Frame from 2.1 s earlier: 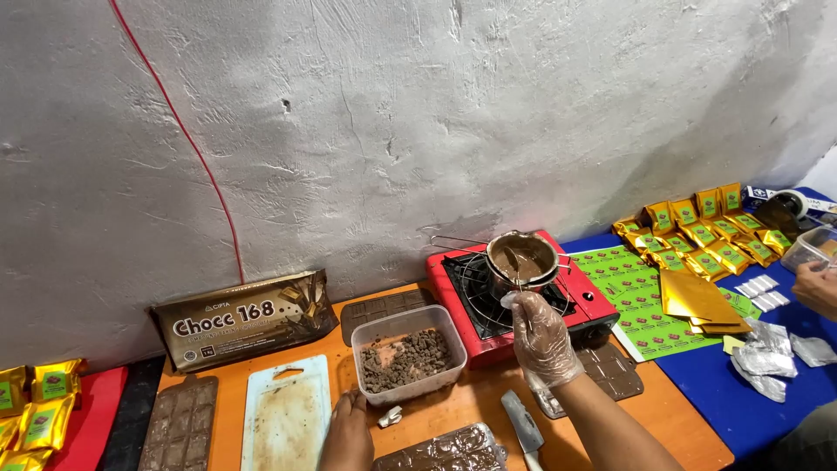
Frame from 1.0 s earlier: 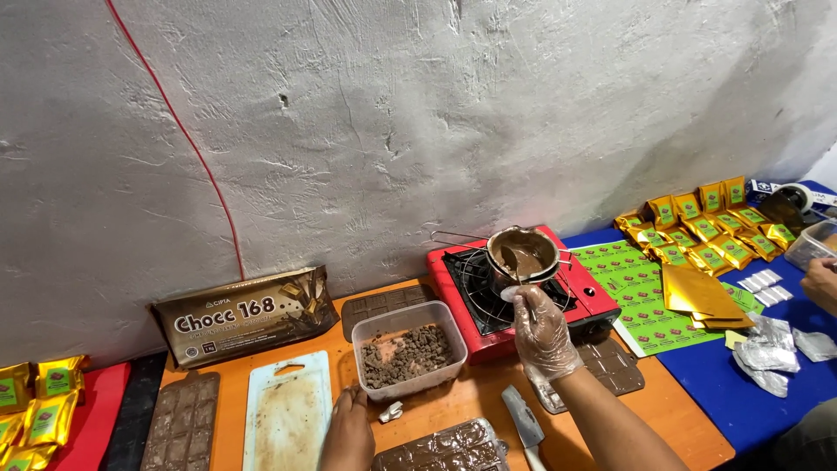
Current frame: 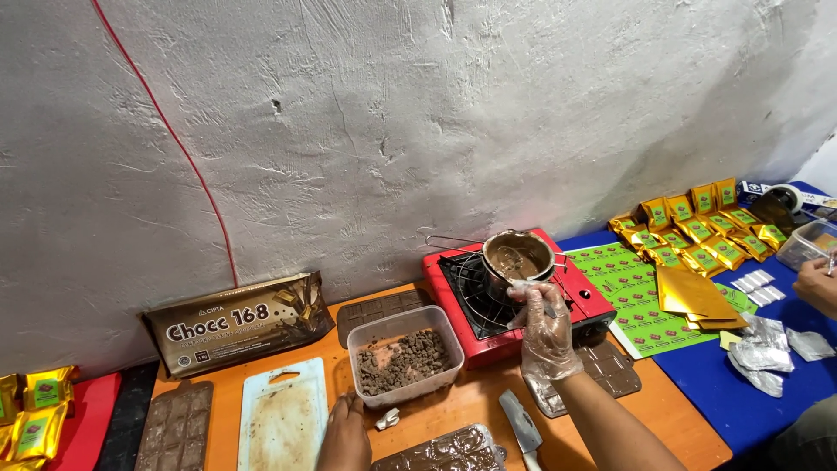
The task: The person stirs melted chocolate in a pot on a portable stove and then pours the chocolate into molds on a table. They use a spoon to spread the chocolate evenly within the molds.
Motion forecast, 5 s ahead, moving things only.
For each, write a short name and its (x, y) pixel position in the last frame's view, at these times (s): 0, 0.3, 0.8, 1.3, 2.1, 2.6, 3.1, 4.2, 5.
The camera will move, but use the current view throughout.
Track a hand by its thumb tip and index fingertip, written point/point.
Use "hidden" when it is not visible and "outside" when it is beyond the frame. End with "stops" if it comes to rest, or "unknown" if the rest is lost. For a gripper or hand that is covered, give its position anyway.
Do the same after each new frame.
metal spoon: (526, 276) (528, 274) (527, 247) (530, 245) (527, 240) (537, 249) (530, 245) stops
right hand: (532, 289)/(525, 291) (533, 286)/(523, 290) (546, 237)/(534, 242) (527, 226)/(532, 230) (533, 225)/(534, 229) (543, 231)/(543, 238) (535, 229)/(536, 235) (533, 236)/(534, 235) (530, 236)/(530, 235)

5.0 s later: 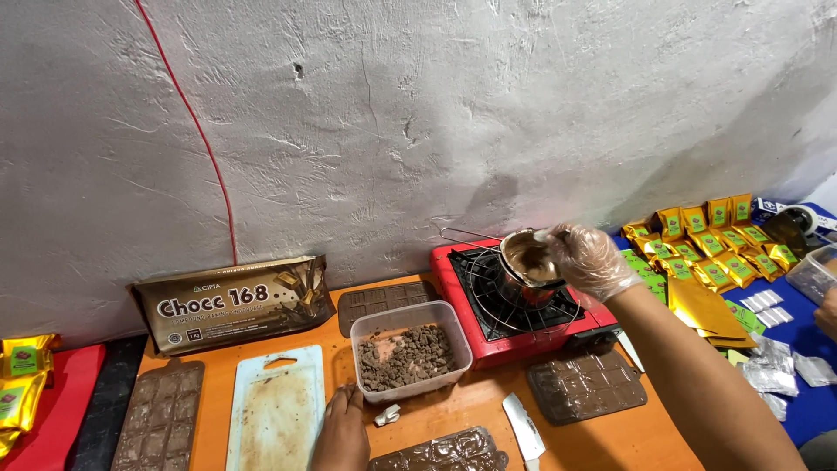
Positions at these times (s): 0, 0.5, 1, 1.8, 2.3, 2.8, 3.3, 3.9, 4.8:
right hand: (550, 239)/(549, 238) (545, 239)/(544, 244) (551, 243)/(549, 242) (550, 241)/(540, 254) (558, 242)/(549, 252) (548, 243)/(554, 253) (545, 230)/(548, 239) (560, 234)/(548, 237) (541, 243)/(540, 248)

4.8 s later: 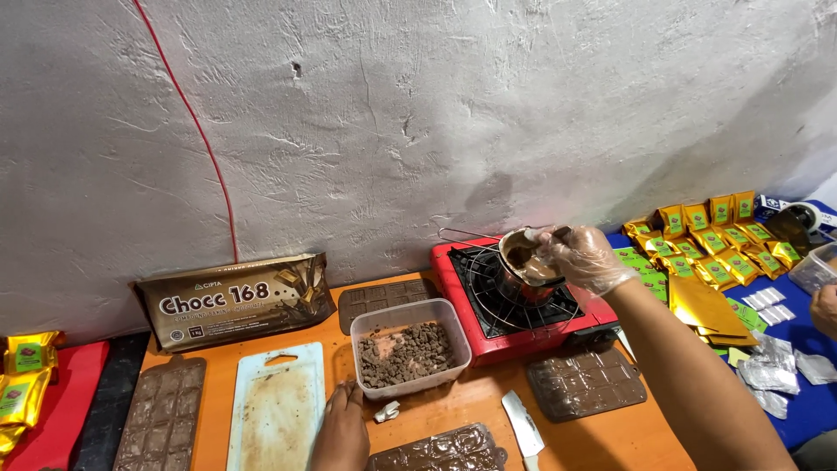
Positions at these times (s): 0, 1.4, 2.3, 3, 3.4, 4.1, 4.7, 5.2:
metal spoon: (536, 247) (554, 255) (553, 250) (544, 256) (542, 250) (580, 256) (597, 280) (603, 267)
left hand: (356, 408)/(358, 383) (357, 407)/(358, 383) (357, 408)/(358, 382) (355, 409)/(358, 383) (356, 407)/(358, 382) (344, 399)/(341, 373) (424, 307)/(422, 279) (461, 252)/(469, 226)
right hand: (542, 240)/(541, 245) (557, 236)/(543, 252) (554, 237)/(541, 248) (546, 243)/(538, 262) (540, 246)/(527, 242) (588, 245)/(571, 244) (606, 274)/(597, 273) (629, 282)/(617, 263)

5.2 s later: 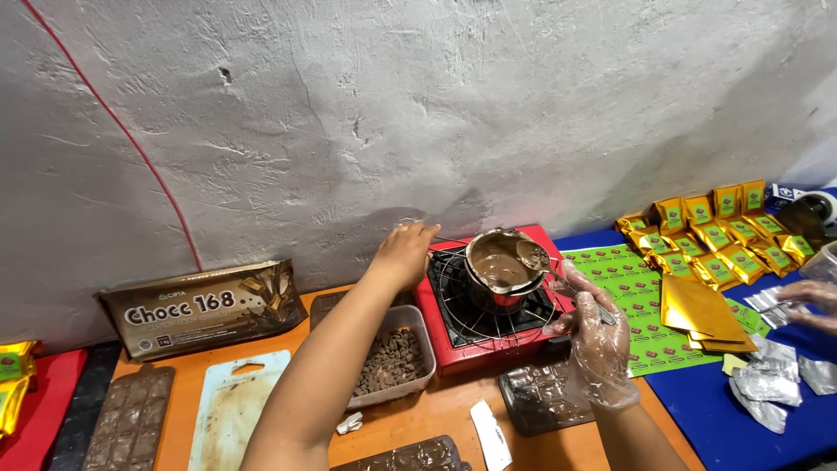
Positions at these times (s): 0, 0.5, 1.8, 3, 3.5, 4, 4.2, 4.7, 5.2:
metal spoon: (557, 276) (558, 278) (511, 264) (524, 270) (528, 271) (523, 266) (502, 258) (499, 261) (498, 268)
left hand: (426, 256)/(435, 229) (436, 267)/(424, 265) (432, 263)/(423, 264) (424, 278)/(423, 256) (358, 372)/(353, 338) (298, 396)/(304, 420) (301, 396)/(314, 409) (306, 388)/(313, 362) (316, 396)/(314, 367)
right hand: (584, 292)/(572, 272) (584, 291)/(573, 271) (514, 261)/(508, 261) (535, 259)/(528, 260) (539, 261)/(531, 255) (531, 257)/(528, 255) (510, 254)/(504, 250) (511, 256)/(507, 256) (507, 265)/(503, 263)

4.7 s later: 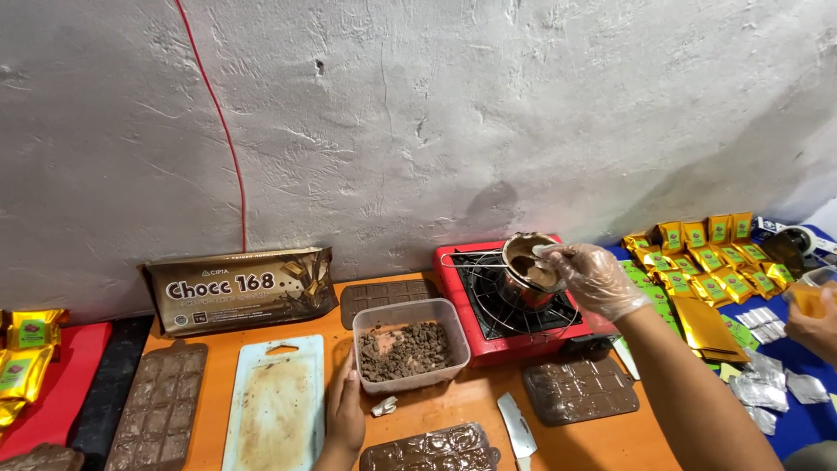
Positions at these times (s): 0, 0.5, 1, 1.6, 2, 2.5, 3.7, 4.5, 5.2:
metal spoon: (538, 260) (540, 266) (543, 265) (553, 264) (553, 266) (554, 263) (542, 260) (566, 259) (572, 281)
left hand: (350, 369)/(352, 346) (355, 378)/(351, 351) (353, 394)/(356, 369) (349, 396)/(355, 366) (347, 399)/(356, 371) (348, 399)/(354, 369) (358, 365)/(350, 348) stops
right hand: (552, 255)/(543, 256) (551, 263)/(542, 262) (550, 254)/(541, 262) (566, 241)/(554, 259) (563, 245)/(552, 263) (563, 245)/(552, 258) (552, 251)/(531, 257) (595, 245)/(577, 253) (611, 285)/(605, 294)

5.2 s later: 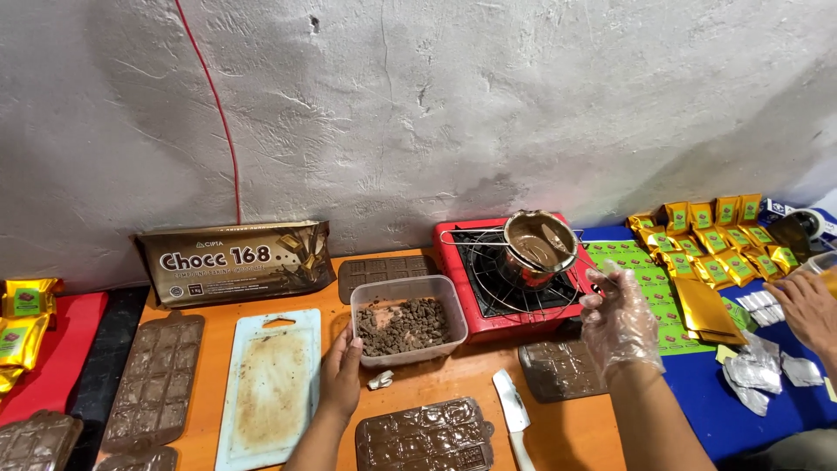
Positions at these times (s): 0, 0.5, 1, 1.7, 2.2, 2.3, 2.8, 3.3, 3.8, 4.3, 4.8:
metal spoon: (578, 262) (571, 272) (418, 332) (401, 325) (420, 306) (426, 306) (461, 293) (476, 289) (542, 260) (587, 240) (578, 235)
right hand: (618, 267)/(611, 276) (617, 294)/(596, 285) (436, 329)/(425, 319) (408, 307)/(402, 320) (433, 290)/(424, 297) (441, 287)/(430, 295) (488, 273)/(474, 278) (510, 268)/(496, 273) (590, 242)/(580, 250) (620, 228)/(603, 229) (605, 231)/(594, 231)

